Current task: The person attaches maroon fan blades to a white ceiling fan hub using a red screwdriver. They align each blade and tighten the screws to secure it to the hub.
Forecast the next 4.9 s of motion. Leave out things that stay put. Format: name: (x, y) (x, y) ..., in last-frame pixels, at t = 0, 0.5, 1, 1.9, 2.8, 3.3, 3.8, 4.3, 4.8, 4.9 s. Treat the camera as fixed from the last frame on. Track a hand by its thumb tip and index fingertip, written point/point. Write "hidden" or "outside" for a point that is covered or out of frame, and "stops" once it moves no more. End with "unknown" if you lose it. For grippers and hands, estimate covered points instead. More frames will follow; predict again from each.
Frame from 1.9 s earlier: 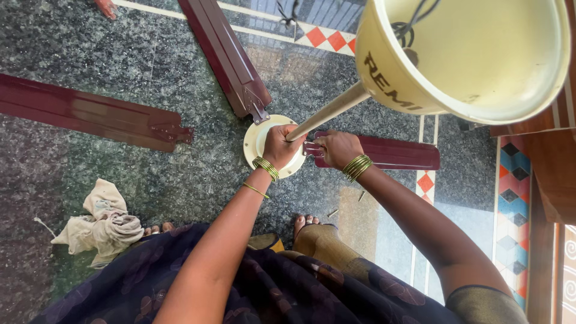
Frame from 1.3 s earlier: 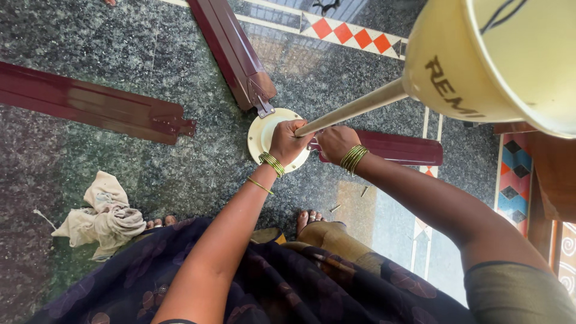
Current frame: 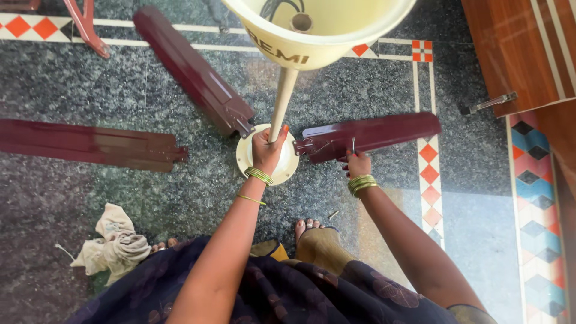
white ceiling fan hub with downrod and attached blades: (267, 154) (276, 150) (295, 146) (276, 143) (250, 138) (250, 138) (250, 138) (250, 138) (243, 151) (248, 152)
maroon fan blade: (83, 144) (83, 144) (83, 144) (83, 144) (78, 149) (156, 193) (205, 251) (327, 225) (360, 154) (355, 152)
red screwdriver: (353, 153) (352, 138) (365, 129) (304, 115) (298, 149) (258, 201) (261, 208) (263, 215) (266, 222) (266, 222)
left hand: (286, 128)/(283, 145) (296, 125)/(297, 126) (331, 124)/(322, 132) (292, 112)/(289, 120) (166, 174)/(165, 188) (222, 218)/(229, 224) (273, 250)/(286, 254) (279, 287)/(326, 305) (253, 155)/(253, 131) (259, 152)/(255, 132)
right hand: (348, 151)/(347, 153) (350, 131)/(349, 132) (361, 118)/(361, 118) (300, 116)/(298, 112) (294, 148)/(296, 149) (260, 205)/(258, 193) (249, 248)/(235, 227) (316, 209)/(309, 204) (380, 161)/(377, 152) (365, 156)/(361, 148)

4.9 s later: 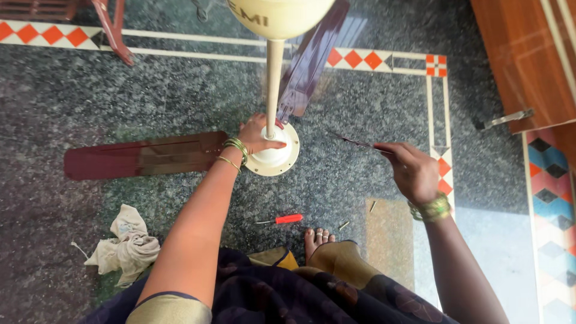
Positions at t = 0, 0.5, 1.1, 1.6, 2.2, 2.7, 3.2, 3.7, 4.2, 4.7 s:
white ceiling fan hub with downrod and attached blades: (271, 148) (272, 134) (266, 140) (249, 149) (251, 149) (247, 149) (251, 143) (254, 133) stops
maroon fan blade: (373, 147) (387, 140) (373, 147) (356, 149) (355, 160) (351, 162) (359, 159) stops
left hand: (282, 148)/(278, 129) (282, 122)/(264, 114) (276, 138)/(268, 118) (255, 142)/(240, 128) (257, 149)/(261, 135) (251, 167)/(240, 117) (262, 154)/(237, 121) (268, 139)/(238, 112) stops
right hand: (383, 152)/(380, 144) (366, 142)/(351, 136) (339, 161)/(324, 141) (321, 164)/(304, 146) (323, 178)/(307, 160) (315, 191)/(311, 145) (327, 181)/(323, 136) (323, 176)/(323, 128) stops

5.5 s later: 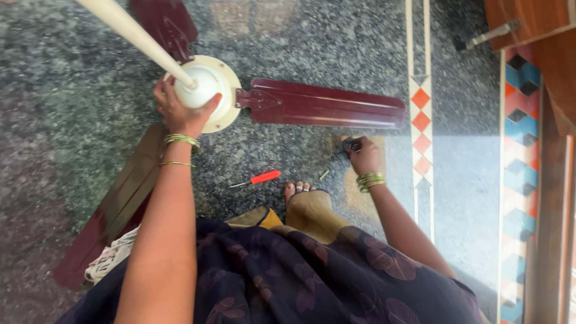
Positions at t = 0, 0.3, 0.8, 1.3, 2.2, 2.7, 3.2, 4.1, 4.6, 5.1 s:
maroon fan blade: (322, 105) (322, 105) (320, 105) (319, 105) (322, 102) (322, 102) (320, 101) (321, 103) (322, 106) (314, 130)
small metal screw: (353, 147) (317, 129) (235, 87) (233, 90) hidden hidden hidden hidden hidden hidden
small metal screw: (324, 175) (324, 175) (324, 175) (324, 175) (326, 172) (259, 107) (237, 100) (236, 102) (238, 104) hidden
right hand: (349, 148)/(354, 144) (297, 129)/(300, 123) (239, 90)/(239, 85) (237, 94)/(233, 76) (327, 175)/(321, 169) (261, 113)/(262, 105) (238, 100)/(240, 94) (241, 108)/(237, 103) (239, 109)/(240, 103) (256, 158)/(249, 138)

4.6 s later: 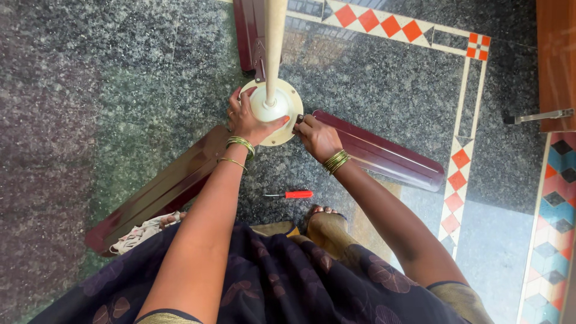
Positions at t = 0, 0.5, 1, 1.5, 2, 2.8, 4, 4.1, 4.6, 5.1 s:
white ceiling fan hub with downrod and attached blades: (271, 111) (270, 110) (277, 122) (272, 148) (275, 128) stops
maroon fan blade: (373, 150) (358, 171) stops
red screwdriver: (292, 194) (292, 194) (330, 168) (334, 136) (321, 134) (322, 134) (317, 133) (315, 131) (319, 128) (320, 132)
left hand: (285, 122)/(253, 87) (285, 120)/(253, 85) (290, 134)/(260, 98) (293, 121)/(283, 111) (288, 132)/(294, 103) (283, 144)/(289, 104) stops
right hand: (297, 134)/(299, 129) (298, 182)/(297, 162) (329, 172)/(336, 168) (340, 143)/(333, 139) (330, 134)/(319, 129) (324, 141)/(318, 130) (320, 136)/(324, 133) (317, 136)/(325, 135) (311, 137)/(323, 121) (324, 137)/(327, 131)

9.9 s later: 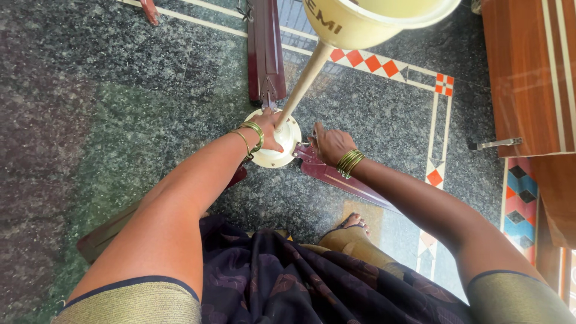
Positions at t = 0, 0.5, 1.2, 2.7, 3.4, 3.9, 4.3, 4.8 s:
right hand: (310, 141)/(319, 134) (322, 148)/(317, 142) (308, 141)/(320, 143) (311, 143)/(320, 145) (308, 142)/(321, 149) (303, 151)/(320, 151) (315, 147)/(313, 136) (310, 141)/(312, 143)

